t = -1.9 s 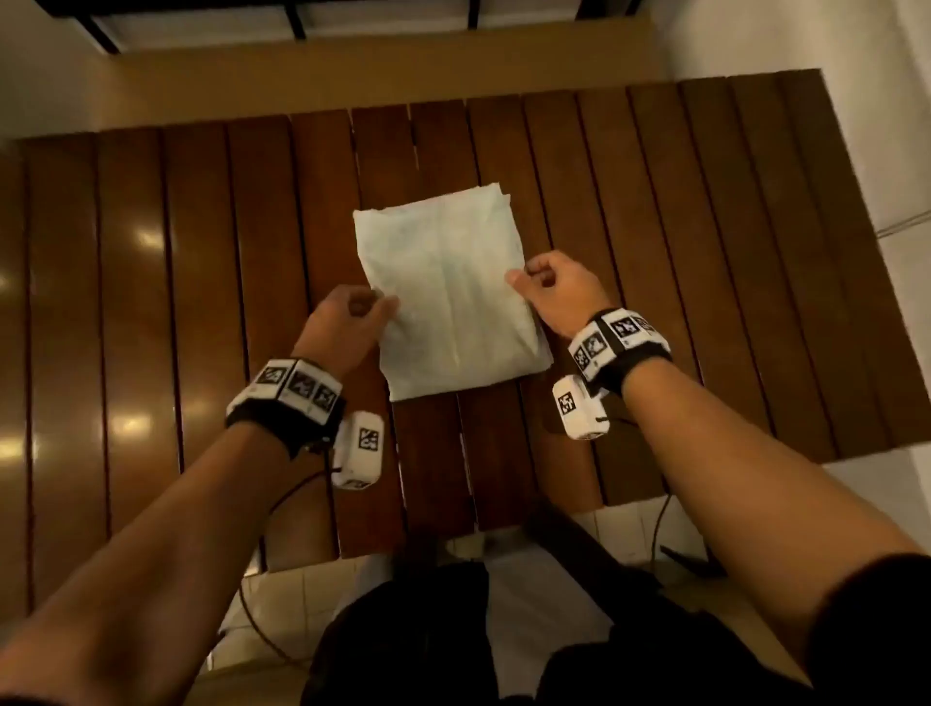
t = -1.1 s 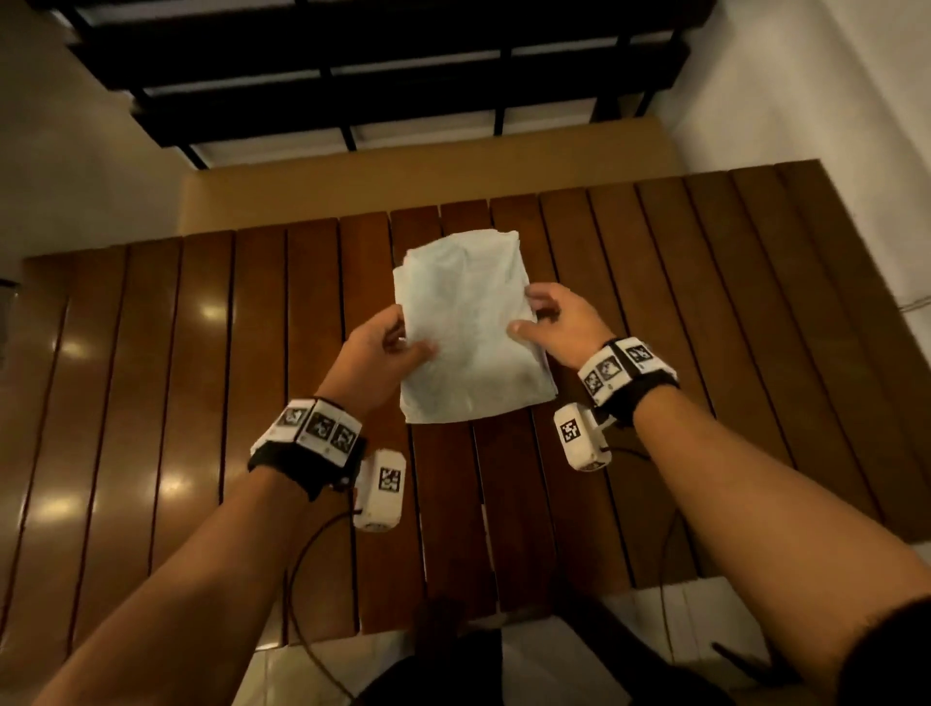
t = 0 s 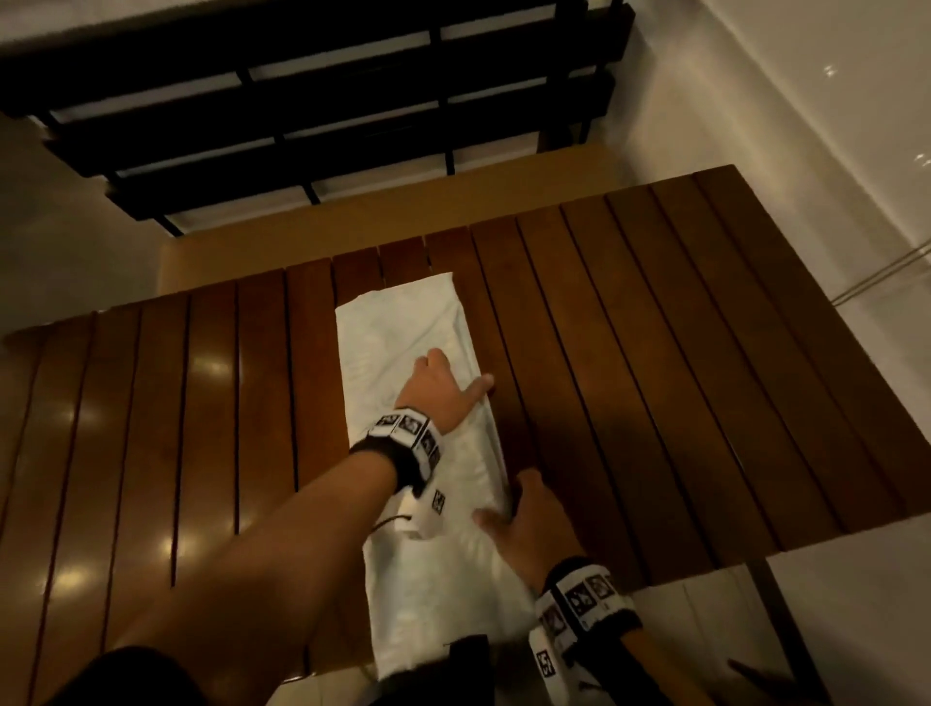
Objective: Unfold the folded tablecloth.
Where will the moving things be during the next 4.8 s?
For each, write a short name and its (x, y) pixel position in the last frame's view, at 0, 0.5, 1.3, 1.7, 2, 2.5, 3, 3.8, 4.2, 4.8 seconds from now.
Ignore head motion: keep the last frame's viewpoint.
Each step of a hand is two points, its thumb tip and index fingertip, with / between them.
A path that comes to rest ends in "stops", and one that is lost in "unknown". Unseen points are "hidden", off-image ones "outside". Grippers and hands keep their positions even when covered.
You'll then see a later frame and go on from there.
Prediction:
pale blue leaf-patterned tablecloth: (425, 466) (435, 435) (347, 439) (354, 460) (353, 451) (346, 419) (344, 442) (370, 425) (421, 426) (413, 428)
left hand: (490, 375)/(441, 364) (442, 310)/(430, 316) (212, 364)/(218, 380) (251, 401)/(245, 380) (351, 409)/(359, 374) (253, 308)/(272, 306) (262, 362)/(279, 347) (515, 300)/(510, 289) (488, 403)/(495, 394) (215, 579)/(242, 546)
right hand: (474, 509)/(507, 488) (498, 458)/(508, 461) (210, 524)/(224, 524) (332, 519)/(332, 517) (473, 479)/(492, 455) (296, 505)/(305, 497) (223, 540)/(238, 533) (546, 458)/(545, 446) (619, 433)/(630, 430) (601, 456)/(622, 441)

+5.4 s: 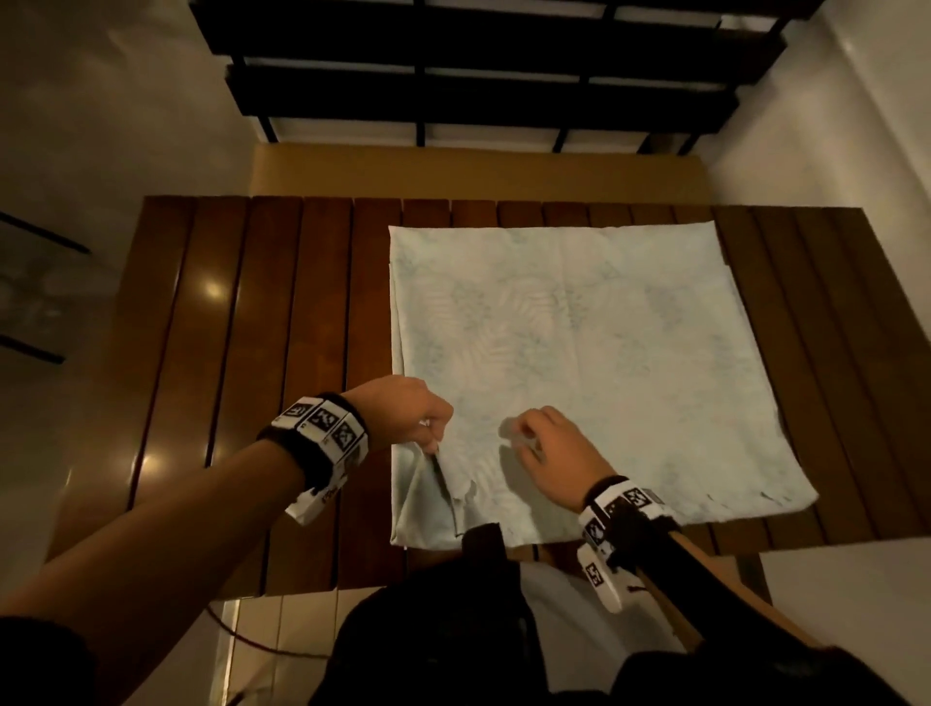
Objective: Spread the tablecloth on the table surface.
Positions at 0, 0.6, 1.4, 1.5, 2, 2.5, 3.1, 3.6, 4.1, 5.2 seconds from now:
pale blue leaf-patterned tablecloth: (582, 371) (582, 351) (618, 332) (605, 327) (583, 280) (573, 283) (571, 286) (583, 349) (598, 399) (582, 386)
left hand: (436, 445)/(433, 439) (540, 417)/(538, 357) (572, 322)/(548, 284) (536, 289)/(530, 268) (520, 142)/(510, 139) (488, 183)/(475, 159) (515, 285)/(489, 273) (564, 377)/(527, 363) (616, 673)/(558, 617) (411, 525)/(401, 543)
right hand: (518, 447)/(515, 437) (550, 403)/(555, 369) (683, 317)/(678, 298) (674, 311)/(673, 299) (649, 138)/(651, 140) (643, 168)/(650, 144) (622, 300)/(625, 267) (651, 359)/(648, 367) (675, 591)/(709, 617) (781, 489)/(790, 499)

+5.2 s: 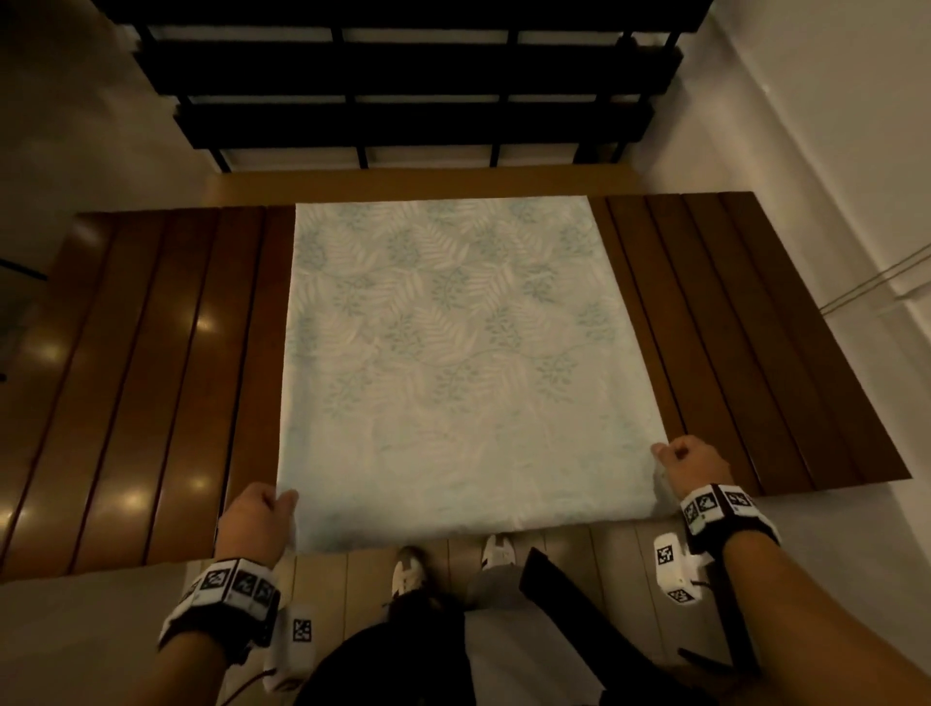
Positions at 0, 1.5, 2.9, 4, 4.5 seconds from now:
pale blue leaf-patterned tablecloth: (458, 357) (445, 341) (489, 337) (382, 327) (255, 324)
left hand: (291, 493)/(281, 510) (474, 271)/(477, 252) (463, 207)/(450, 211) (155, 231)/(141, 244) outside
right hand: (659, 447)/(669, 457) (594, 319)/(613, 319) (594, 414)/(585, 446) (182, 393)/(200, 415) outside

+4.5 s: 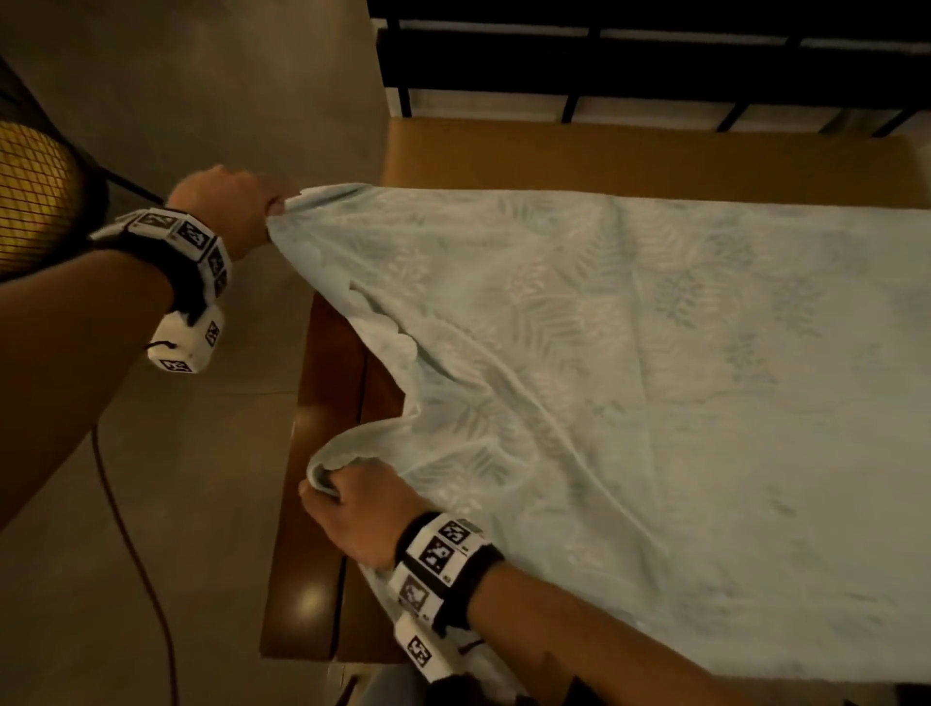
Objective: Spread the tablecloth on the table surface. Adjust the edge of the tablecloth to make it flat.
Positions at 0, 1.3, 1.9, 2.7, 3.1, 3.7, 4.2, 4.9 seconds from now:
pale blue leaf-patterned tablecloth: (684, 415) (768, 452) (708, 415) (652, 361) (663, 409) (738, 455) (676, 463) (599, 462)
left hand: (282, 212)/(267, 221) (450, 635)/(441, 635) (421, 418)/(422, 422) (377, 182)/(376, 191) (391, 327)/(385, 304) (468, 687)/(460, 680) (392, 677)/(383, 655) (252, 618)/(258, 646)
right hand: (303, 486)/(334, 522) (737, 636)/(759, 644) (708, 450)/(719, 459) (700, 193)/(702, 199) (671, 348)/(672, 331) (701, 687)/(701, 665) (624, 691)/(655, 695) (353, 616)/(383, 608)

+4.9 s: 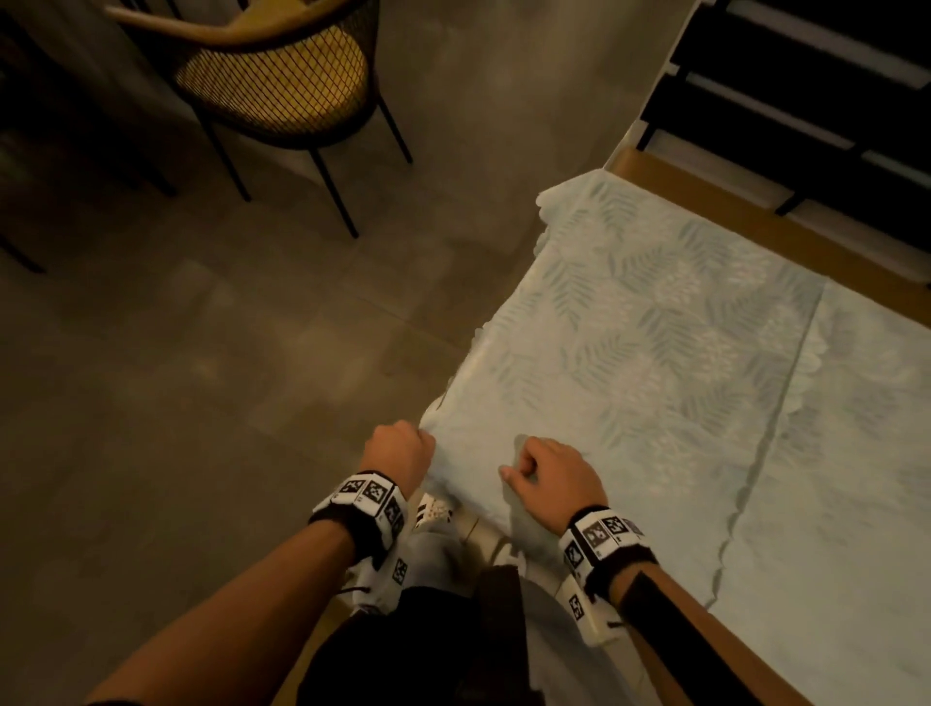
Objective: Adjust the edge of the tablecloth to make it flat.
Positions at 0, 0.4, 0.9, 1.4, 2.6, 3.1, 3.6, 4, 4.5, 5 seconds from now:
pale blue leaf-patterned tablecloth: (764, 459) (764, 465) (692, 410) (700, 403) (834, 497) (809, 489) (793, 465) (753, 440) (729, 460) (776, 424)
left hand: (423, 433)/(413, 456) (355, 437)/(345, 440) (359, 408)/(362, 423) (342, 440)/(346, 451) (474, 518)/(475, 508) (437, 486)/(434, 489) (477, 301)/(476, 303) (606, 196)/(606, 180) (615, 168)/(610, 168) (625, 215)/(630, 201)
right hand: (504, 469)/(529, 476) (507, 484)/(543, 480) (420, 462)/(429, 426) (402, 457)/(410, 448) (713, 687)/(729, 643) (680, 642)/(694, 647) (739, 533)/(744, 544) (807, 355)/(812, 351) (834, 280)/(829, 277) (777, 335)/(779, 355)

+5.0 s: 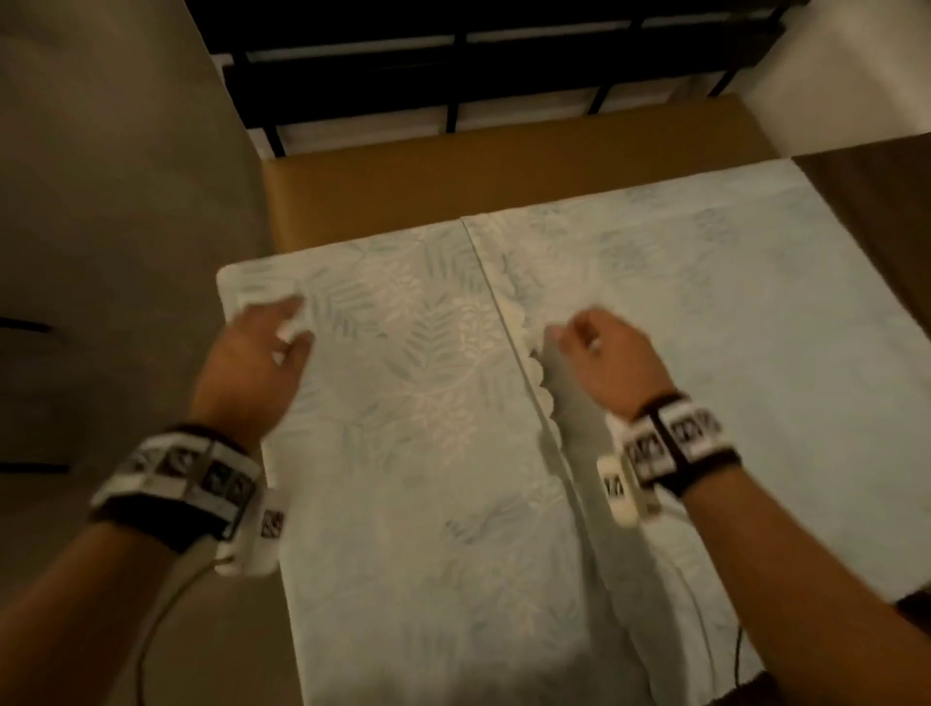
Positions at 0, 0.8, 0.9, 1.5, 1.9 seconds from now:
pale blue leaf-patterned tablecloth: (626, 422) (716, 435) (695, 426) (731, 394) (860, 400)
left hand: (302, 331)/(295, 303) (583, 346)/(531, 317) (576, 325)/(548, 316) (621, 184)/(587, 182) (884, 138)/(835, 163)
right hand: (554, 329)/(570, 341) (683, 516)/(684, 521) (691, 506)/(687, 512) (870, 457)/(793, 470) outside/(926, 416)

